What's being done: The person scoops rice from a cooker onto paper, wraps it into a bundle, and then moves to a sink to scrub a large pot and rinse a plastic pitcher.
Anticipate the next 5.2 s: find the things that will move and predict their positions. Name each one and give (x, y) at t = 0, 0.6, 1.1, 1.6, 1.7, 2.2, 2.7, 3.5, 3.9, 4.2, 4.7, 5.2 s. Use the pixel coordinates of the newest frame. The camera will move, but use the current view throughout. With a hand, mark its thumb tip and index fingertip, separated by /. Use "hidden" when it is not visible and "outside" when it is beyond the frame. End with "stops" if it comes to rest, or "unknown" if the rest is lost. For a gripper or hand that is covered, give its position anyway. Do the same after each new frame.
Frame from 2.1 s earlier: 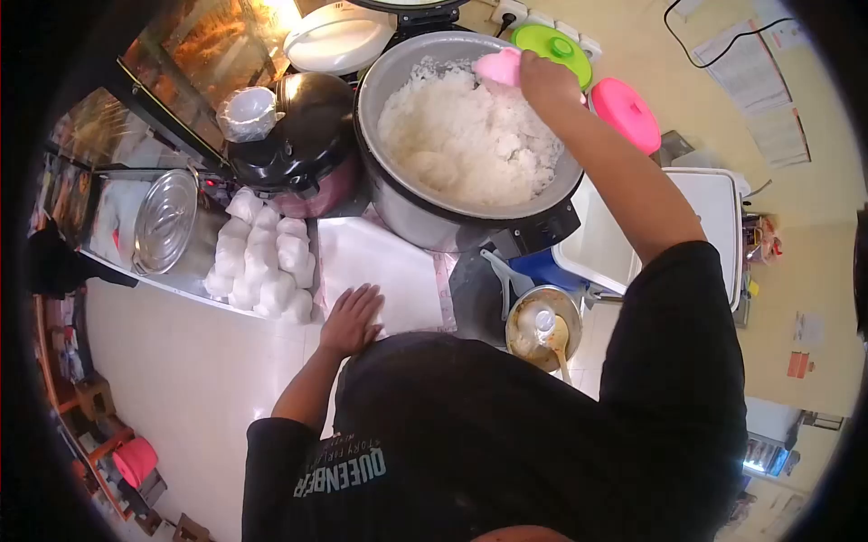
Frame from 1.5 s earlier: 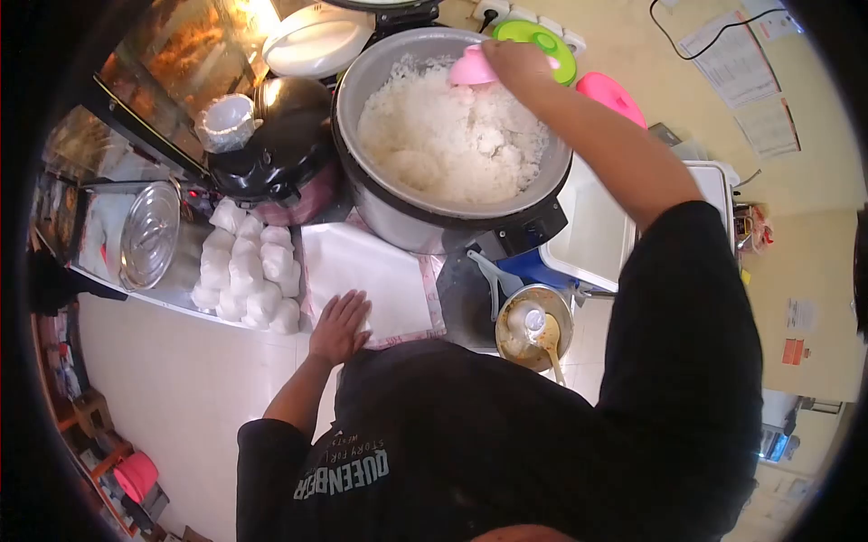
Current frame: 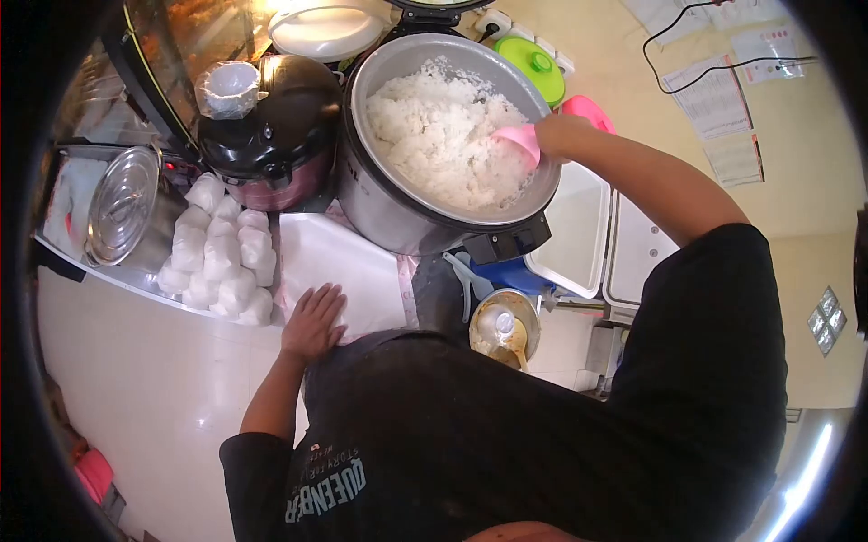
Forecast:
pink rice scoop: (519, 142) (537, 102) (450, 163) stops
right hand: (558, 153)/(552, 147) (576, 118)/(578, 107) (531, 136)/(526, 131) (519, 132)/(520, 128) (516, 133)/(518, 129) (534, 114)/(535, 112) (711, 187)/(718, 180) (510, 110)/(511, 107) (509, 110)/(514, 108) (582, 75)/(578, 75) (729, 184)/(723, 176) (747, 276)/(748, 270)

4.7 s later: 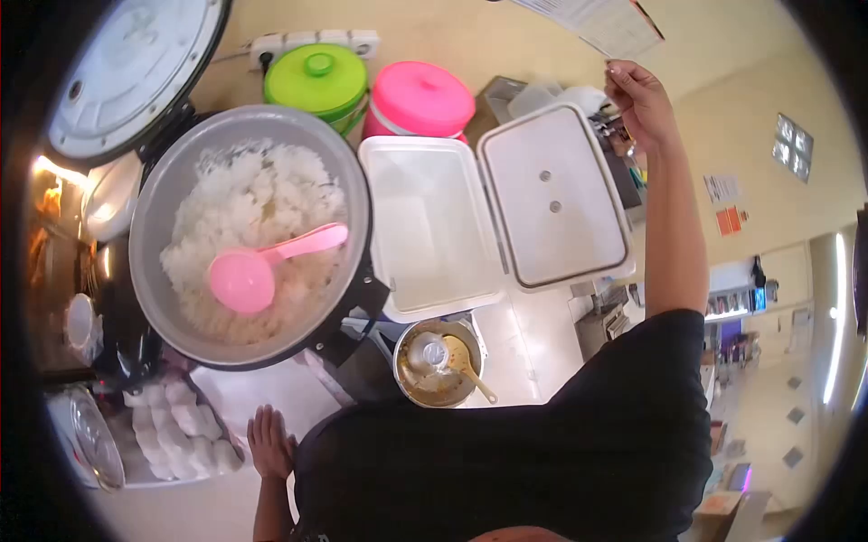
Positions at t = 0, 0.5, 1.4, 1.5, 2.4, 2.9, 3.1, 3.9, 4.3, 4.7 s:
pink rice scoop: (251, 275) (251, 275) (251, 275) (251, 275) (213, 199) (258, 256) (258, 279) (218, 196) (260, 280) (278, 297)
portion of white rice: hidden hidden hidden hidden hidden hidden hidden hidden (272, 304) (289, 312)
right hand: (615, 71)/(603, 65) (691, 160)/(690, 153) (712, 241)/(712, 216) (677, 247)/(674, 241) (250, 176)/(245, 160) (280, 218)/(278, 212) (275, 245)/(271, 236) (253, 187)/(244, 171) (282, 254)/(285, 243) (295, 272)/(291, 259)

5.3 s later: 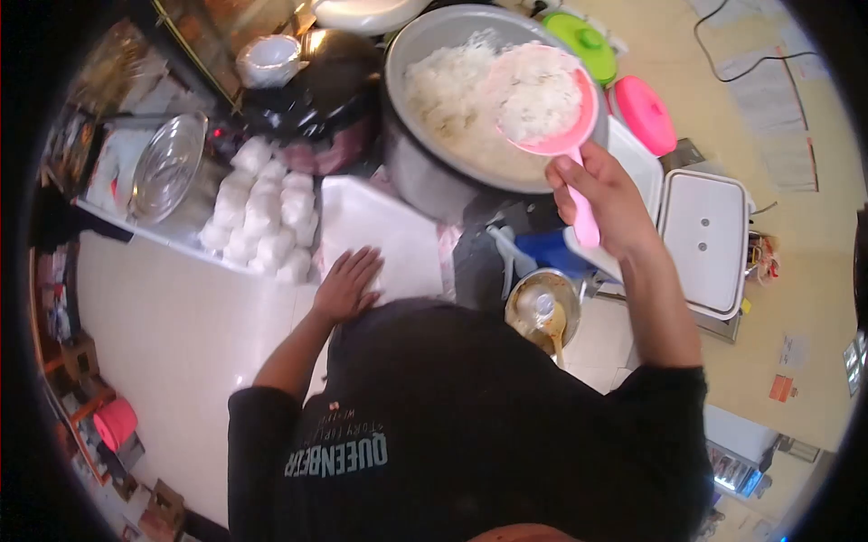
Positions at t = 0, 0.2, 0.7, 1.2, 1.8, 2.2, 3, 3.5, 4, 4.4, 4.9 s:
pink rice scoop: (549, 115) (475, 207) (373, 233) (539, 149) (556, 110) stops
white wrapping paper sheet: (384, 237) (384, 237) (384, 237) (384, 237) (384, 237) (384, 237) (378, 239) (377, 236) (379, 235) (378, 234) (383, 264)
portion of white rice: (537, 95) (455, 193) (402, 224) (374, 240) (374, 240) (374, 240) (374, 240) (374, 240) (374, 240) (375, 237) (382, 268)
left hand: (378, 294)/(379, 258) (363, 304)/(367, 271) (346, 318)/(353, 293) (337, 317)/(340, 302) (341, 309)/(345, 293) (497, 88)/(496, 88) (350, 314)/(352, 287) (365, 310)/(365, 277) (376, 294)/(377, 279) (368, 276)/(368, 271) (341, 312)/(343, 305)
right hand: (558, 157)/(543, 149) (499, 249)/(473, 234) (380, 269)/(388, 229) (534, 234)/(536, 208) (576, 188)/(559, 167) (662, 211)/(698, 175) (418, 306)/(419, 288) (391, 299)/(393, 281) (393, 299)/(398, 295) (397, 283)/(401, 269) (431, 312)/(433, 305)

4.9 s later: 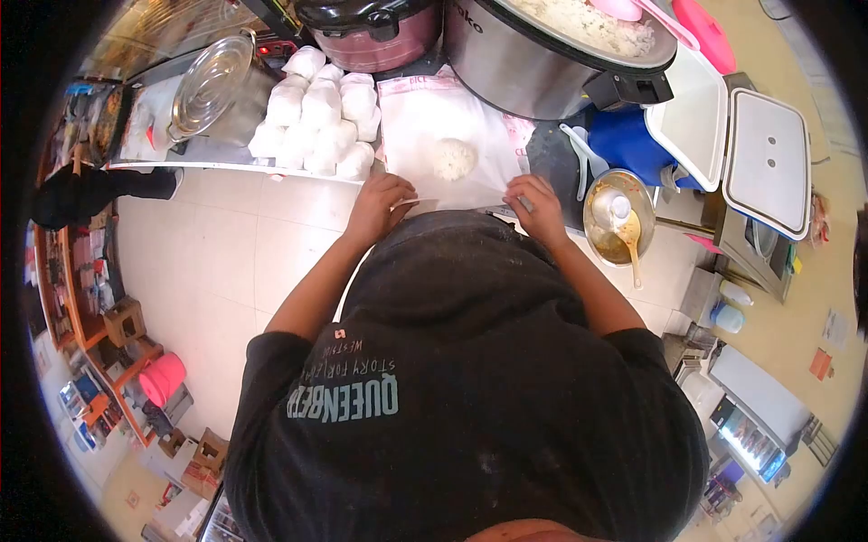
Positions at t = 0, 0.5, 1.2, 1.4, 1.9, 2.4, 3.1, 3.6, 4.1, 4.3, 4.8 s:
white wrapping paper sheet: (452, 160) (447, 171) (460, 187) (464, 186) (462, 184) (464, 181) (464, 180) (462, 167) (457, 177) (477, 178) (477, 185)
portion of white rice: (453, 159) (444, 172) (462, 183) hidden hidden hidden hidden hidden hidden hidden hidden
left hand: (409, 201)/(412, 193) (403, 203)/(401, 197) (410, 204)/(409, 200) (413, 170)/(411, 180) (406, 161)/(399, 178) (404, 154)/(396, 173) (416, 137)/(413, 134) (429, 133)/(440, 121) (384, 147)/(387, 138) (462, 181)/(482, 140) (443, 205)/(467, 176)
right hand: (508, 201)/(510, 192) (518, 214)/(518, 194) (522, 211)/(523, 209) (520, 185)/(517, 196) (516, 185)/(521, 187) (515, 206)/(521, 182) (519, 156)/(531, 150) (523, 157)/(531, 154) (522, 193)/(525, 189) (522, 195)/(525, 190) (525, 202)/(528, 185)

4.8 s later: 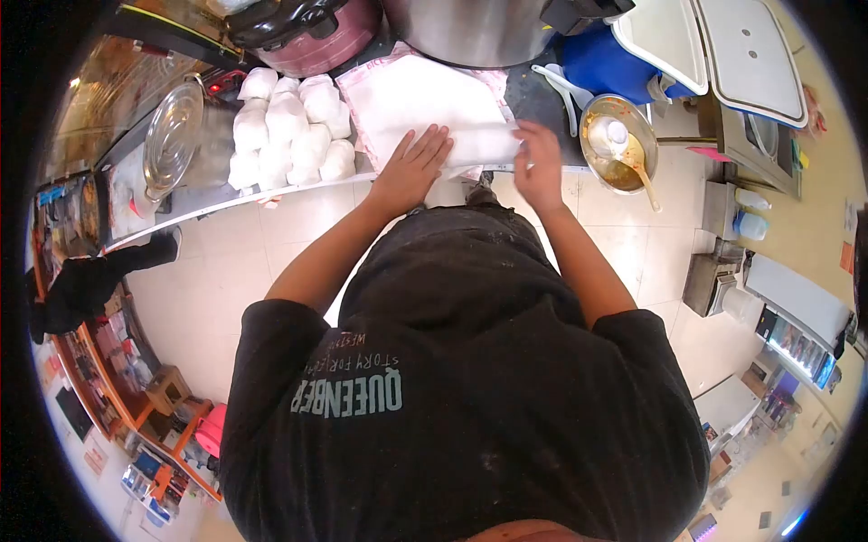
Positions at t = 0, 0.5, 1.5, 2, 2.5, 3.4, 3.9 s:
white wrapping paper sheet: (464, 146) (447, 147) (450, 147) (449, 144) (423, 128) (265, 90) (271, 81)
left hand: (436, 176)/(451, 140) (420, 159)/(418, 153) (428, 148)/(427, 140) (432, 147)/(434, 125) (419, 145)/(402, 93) (250, 109)/(261, 75) (403, 149)/(412, 127)
right hand: (518, 149)/(516, 131) (473, 159)/(478, 152) (474, 149)/(471, 134) (472, 170)/(468, 145) (430, 131)/(419, 108) (501, 110)/(498, 93) outside

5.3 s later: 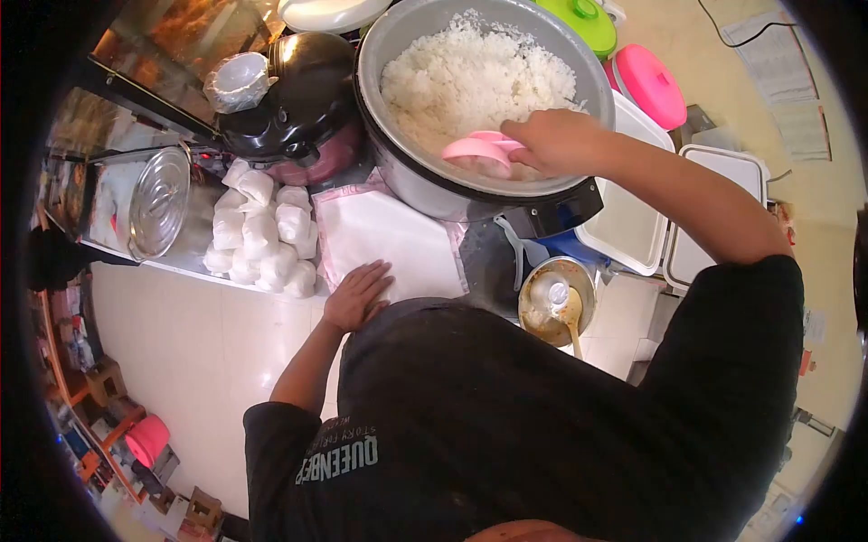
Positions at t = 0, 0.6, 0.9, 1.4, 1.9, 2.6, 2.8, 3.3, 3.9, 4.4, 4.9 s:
pink rice scoop: (479, 152) (498, 224) (383, 276) (371, 260) (419, 253) (488, 259) stops
white wrapping paper sheet: (389, 248) (389, 248) (389, 248) (389, 248) (389, 248) (380, 261) stops
portion of white rice: (476, 167) (495, 205) (452, 224) (407, 246) (379, 260) stops
left hand: (388, 303)/(391, 277) (368, 311)/(380, 286) (363, 329)/(371, 306) (354, 325)/(368, 310) (360, 333)/(365, 310) (373, 338)/(374, 304) (377, 330)/(379, 302) (370, 328)/(369, 317) (361, 316)/(360, 312) (366, 328)/(365, 319) (364, 313)/(357, 310)
right hand: (519, 158)/(516, 140) (501, 279)/(497, 256) (410, 295)/(397, 260) (386, 294)/(383, 253) (429, 283)/(449, 250) (405, 324)/(409, 299) (410, 319)/(410, 302) (417, 312)/(420, 307) (418, 309)/(423, 304) (417, 306)/(421, 301) (413, 315)/(417, 308)

